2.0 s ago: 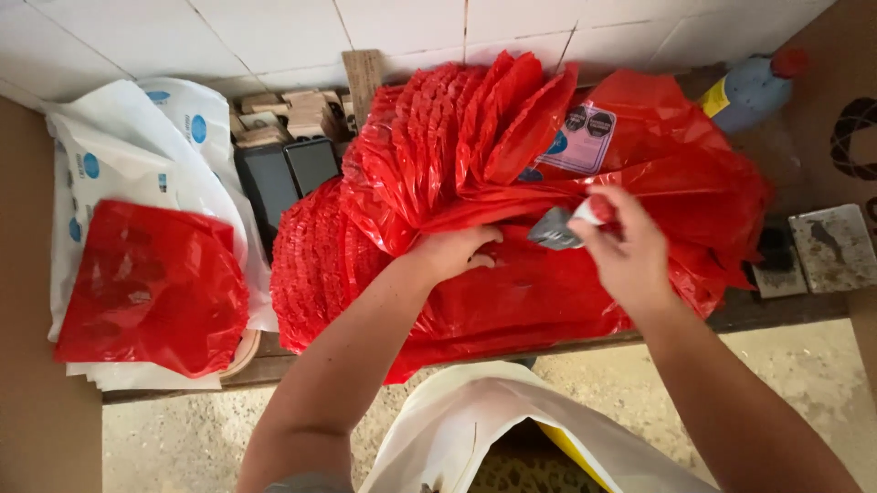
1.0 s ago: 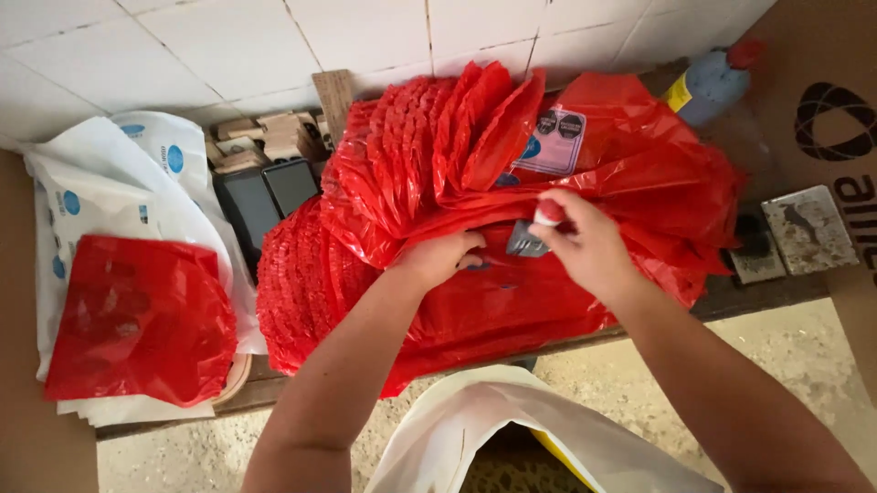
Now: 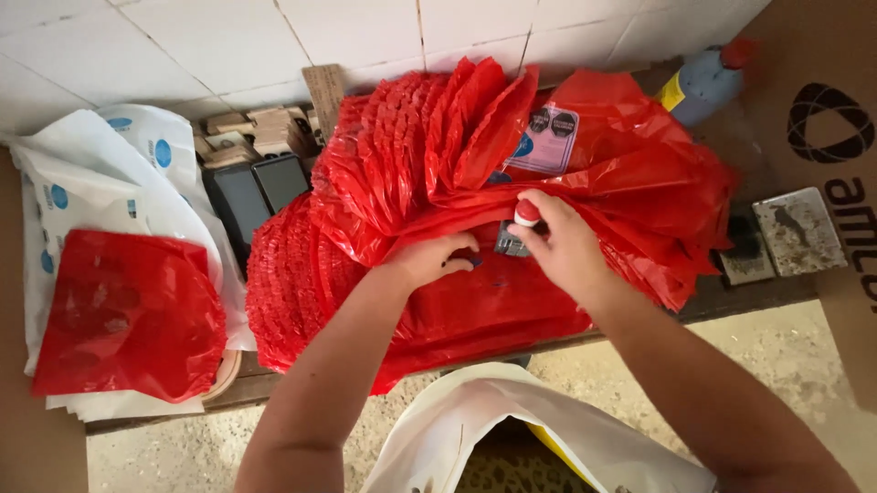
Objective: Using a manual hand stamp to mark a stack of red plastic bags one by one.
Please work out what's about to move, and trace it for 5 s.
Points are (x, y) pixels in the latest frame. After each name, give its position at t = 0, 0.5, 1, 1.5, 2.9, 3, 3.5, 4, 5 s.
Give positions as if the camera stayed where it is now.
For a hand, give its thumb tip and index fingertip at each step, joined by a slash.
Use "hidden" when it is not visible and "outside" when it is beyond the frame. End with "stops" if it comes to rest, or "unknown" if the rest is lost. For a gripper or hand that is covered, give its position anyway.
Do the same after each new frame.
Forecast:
hand stamp with red knob: (519, 229) (533, 262) (566, 228) (831, 234) (792, 203) (754, 232) (510, 266) (587, 232) (563, 222)
left hand: (476, 266)/(479, 252) (475, 230)/(475, 225) (469, 238)/(471, 227) (438, 251)/(460, 235) (454, 265)/(454, 273) (464, 260)/(465, 268) (476, 257)/(480, 231) (472, 263)/(470, 254) (469, 262)/(464, 252)
right hand: (511, 229)/(520, 195) (532, 275)/(540, 241) (577, 232)/(593, 190) (839, 241)/(865, 212) (825, 207)/(802, 220) (782, 234)/(787, 214) (512, 278)/(518, 246) (599, 235)/(619, 194) (570, 230)/(589, 191)

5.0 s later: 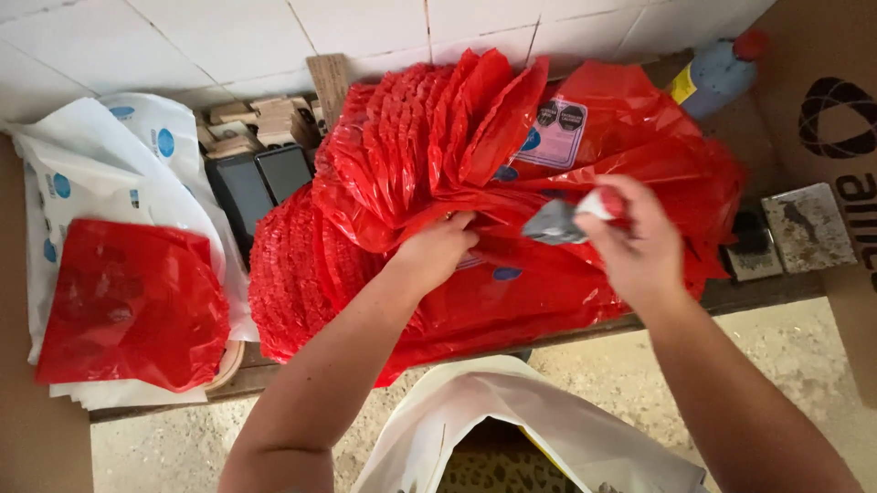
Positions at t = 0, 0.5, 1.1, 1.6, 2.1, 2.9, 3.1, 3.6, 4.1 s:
hand stamp with red knob: (573, 216) (544, 269) (644, 239) (543, 269) (652, 233) (789, 211) (786, 206) (785, 209) (665, 275)
stack of red plastic bags: (486, 210) (491, 209) (490, 211) (496, 206) (494, 211) (496, 225) (494, 222) (495, 225) (503, 211)
left hand: (476, 256)/(471, 247) (479, 236)/(475, 222) (492, 276)/(491, 274) (512, 277)/(510, 245) (490, 293)/(494, 261) (529, 297)/(513, 244) (524, 296)/(509, 245) (528, 295)/(510, 249) (497, 293)/(519, 237)
right hand: (580, 225)/(600, 185) (543, 276)/(549, 245) (657, 245)/(677, 201) (542, 280)/(543, 255) (675, 230)/(683, 189) (782, 218)/(805, 186) (785, 212)/(807, 181) (789, 213)/(799, 185) (694, 272)/(696, 236)

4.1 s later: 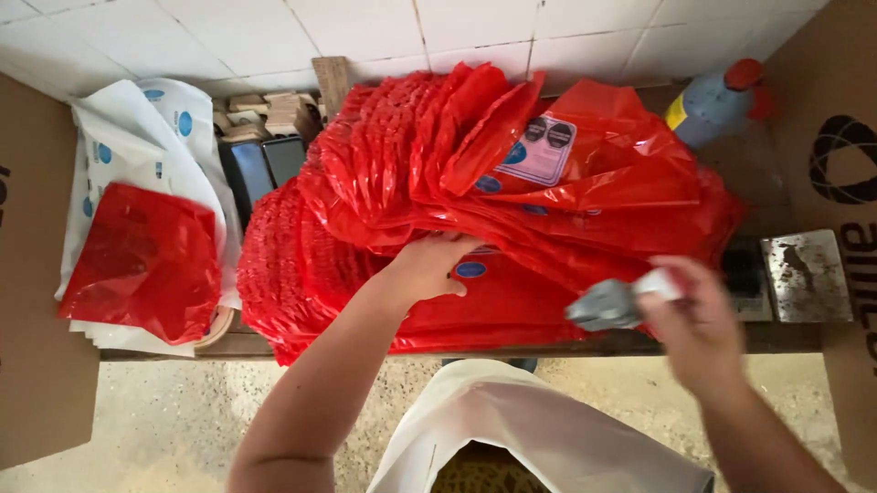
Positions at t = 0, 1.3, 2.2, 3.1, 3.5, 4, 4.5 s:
hand stamp with red knob: (623, 300) (558, 274) (767, 394) (581, 264) (579, 231) (793, 270) (768, 249)
stack of red plastic bags: (477, 216) (462, 217) (462, 227) (463, 225) (452, 222) (434, 223) (446, 222)
left hand: (461, 295)/(490, 244) (455, 258)/(456, 263) (458, 263)/(457, 253) (434, 245)/(451, 218) (425, 248)/(426, 226) (439, 224)/(426, 194) (437, 224)/(427, 204)
right hand: (650, 301)/(659, 265) (563, 285)/(583, 249) (766, 358)/(783, 354) (573, 271)/(577, 232) (558, 242)/(575, 196) (772, 263)/(799, 255) (768, 254)/(793, 221)

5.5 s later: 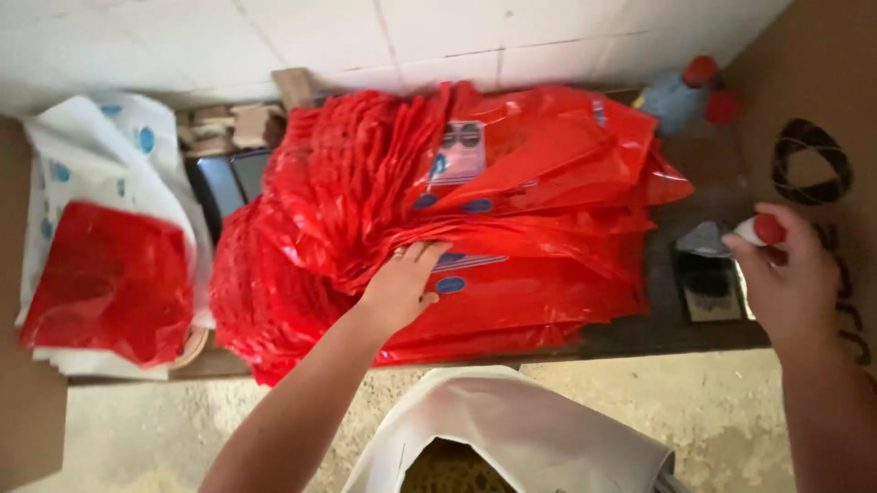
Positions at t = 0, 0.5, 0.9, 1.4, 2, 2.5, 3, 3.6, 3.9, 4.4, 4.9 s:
hand stamp with red knob: (730, 236) (498, 271) (574, 255) (494, 268) (754, 255) (729, 262) (543, 287) (552, 232) (501, 287) (558, 242) (746, 260)
left hand: (432, 295)/(448, 242) (438, 314)/(445, 288) (446, 288)/(445, 286) (445, 314)/(455, 297) (441, 291)/(439, 297) (439, 276)/(437, 273) (439, 309)/(445, 281) (441, 296)/(439, 288) (434, 270)/(433, 262) (440, 298)/(442, 285) (428, 277)/(433, 279)
right hand: (723, 244)/(749, 216) (500, 273)/(502, 241) (582, 259)/(605, 220) (494, 272)/(500, 239) (759, 259)/(789, 227) (735, 261)/(754, 234) (552, 291)/(566, 258) (559, 236)/(579, 194) (506, 296)/(516, 258) (567, 250)/(588, 205) (754, 267)/(775, 235)

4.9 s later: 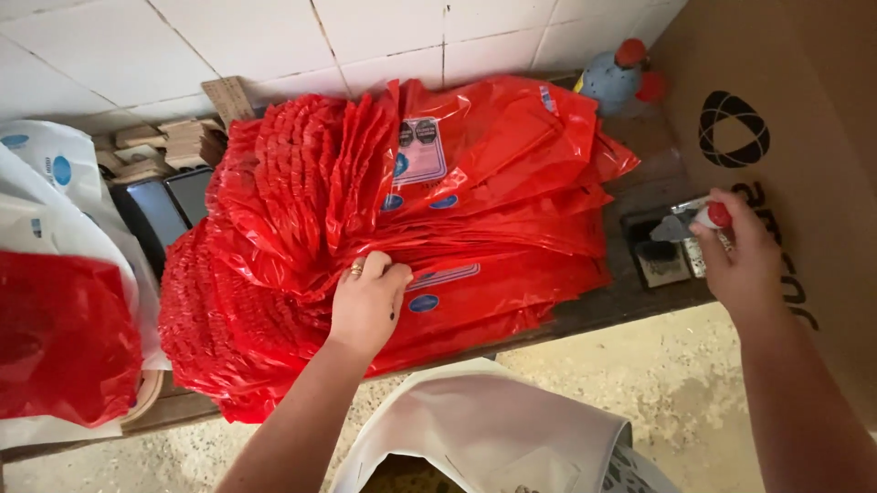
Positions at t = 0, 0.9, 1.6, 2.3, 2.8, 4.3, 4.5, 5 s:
hand stamp with red knob: (689, 222) (499, 283) (534, 273) (521, 231) (689, 220) (488, 226) (524, 250) (446, 261)
left hand: (399, 278)/(404, 279) (409, 318)/(412, 284) (403, 284)/(406, 285) (410, 299)/(412, 292) (406, 279)/(405, 280) (411, 306)/(405, 295) (407, 286)/(405, 284) (418, 318)/(419, 302)
right hand: (697, 227)/(710, 196) (509, 285)/(512, 249) (542, 286)/(559, 237) (535, 236)/(546, 193) (697, 225)/(711, 195) (496, 231)/(506, 187) (529, 255)/(545, 211) (449, 269)/(444, 235)

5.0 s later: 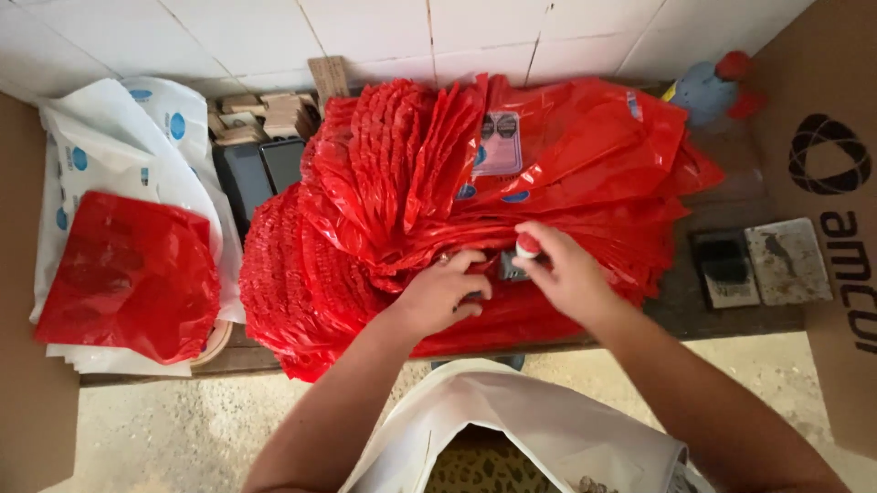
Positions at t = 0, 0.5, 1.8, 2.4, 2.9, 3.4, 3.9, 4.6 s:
hand stamp with red knob: (518, 257) (759, 242) (751, 223) (510, 263) (614, 246) (518, 285) (565, 246) (765, 246)
left hand: (481, 309)/(485, 294) (474, 291)/(471, 296) (478, 301)/(477, 269) (463, 314)/(467, 282) (470, 295)/(465, 289) (463, 261)/(460, 261) (468, 305)/(473, 283) (470, 292)/(471, 293)
right hand: (520, 266)/(520, 231) (766, 250)/(801, 217) (753, 229)/(775, 198) (511, 272)/(506, 242) (627, 245)/(645, 208) (516, 295)/(521, 269) (576, 251)/(590, 208) (769, 255)/(786, 225)

